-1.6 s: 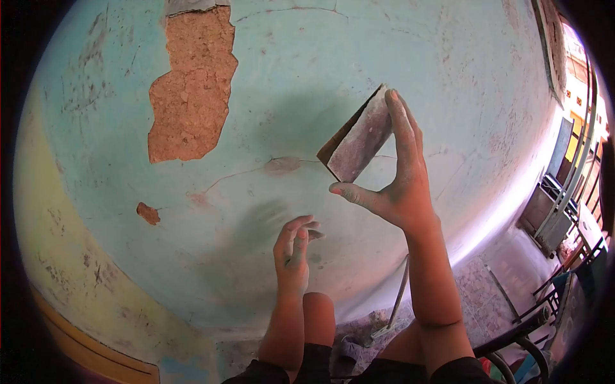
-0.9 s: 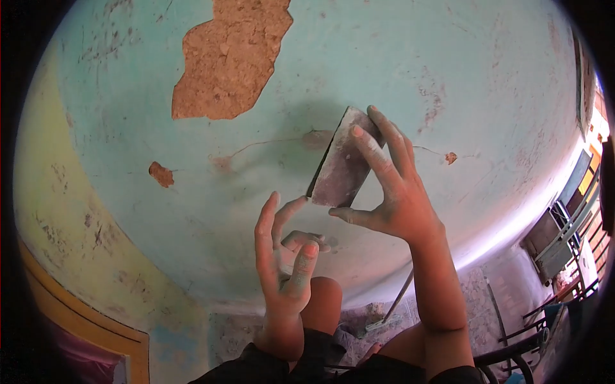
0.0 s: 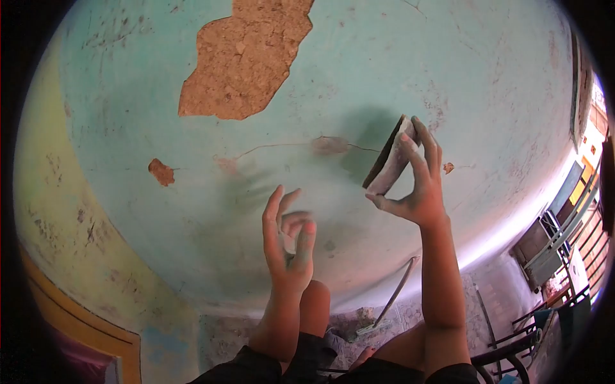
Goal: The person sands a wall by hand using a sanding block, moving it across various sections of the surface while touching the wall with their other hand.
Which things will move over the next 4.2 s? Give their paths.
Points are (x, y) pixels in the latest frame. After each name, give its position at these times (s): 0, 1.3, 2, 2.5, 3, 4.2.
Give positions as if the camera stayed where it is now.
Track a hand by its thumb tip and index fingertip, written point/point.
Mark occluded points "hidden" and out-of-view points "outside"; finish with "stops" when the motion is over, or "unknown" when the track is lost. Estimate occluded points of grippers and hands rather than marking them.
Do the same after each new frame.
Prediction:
gray sanding block: (389, 157) (379, 161) (384, 160) (395, 133) (379, 150) (382, 164)
left hand: (314, 224)/(273, 186) (344, 215)/(309, 179) (357, 215)/(317, 183) (354, 225)/(316, 187) (358, 229)/(319, 188) (358, 234)/(321, 191)
right hand: (372, 197)/(399, 135) (360, 186)/(384, 149) (363, 184)/(392, 152) (366, 164)/(399, 123) (365, 167)/(396, 126) (372, 183)/(390, 150)

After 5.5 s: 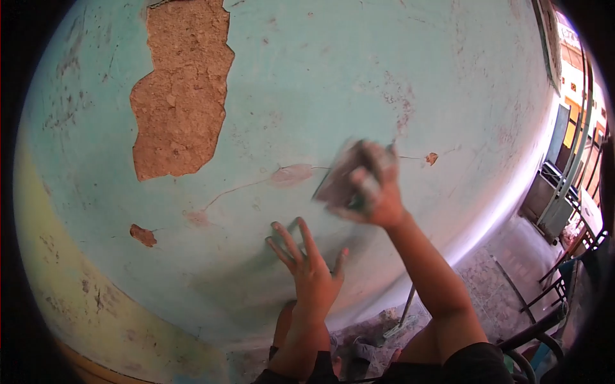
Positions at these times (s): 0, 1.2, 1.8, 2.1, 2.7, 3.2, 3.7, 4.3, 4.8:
gray sanding block: (342, 178) (346, 168) (366, 166) (379, 172) (381, 177) (380, 178) (377, 176) (376, 179) (350, 173)
left hand: (346, 253)/(300, 220) (304, 233)/(250, 221) (309, 232)/(253, 221) (312, 231)/(253, 221) (312, 234)/(254, 221) (342, 239)/(290, 216) (347, 238)/(297, 215) (348, 243)/(300, 215) (347, 262)/(300, 223)
right hand: (335, 206)/(354, 170) (342, 194)/(359, 152) (363, 188)/(383, 145) (372, 197)/(392, 156) (365, 204)/(389, 162) (359, 204)/(387, 158) (353, 201)/(389, 157) (351, 203)/(387, 158) (340, 197)/(362, 149)

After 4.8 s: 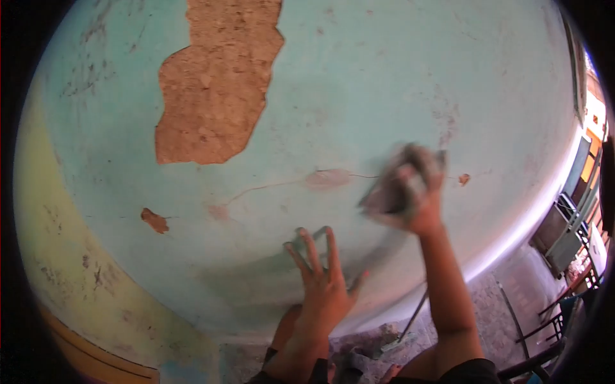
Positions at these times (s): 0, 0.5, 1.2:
gray sanding block: (387, 185) (422, 175) (423, 174)
right hand: (371, 208)/(405, 163) (387, 202)/(429, 154) (392, 198)/(428, 157)

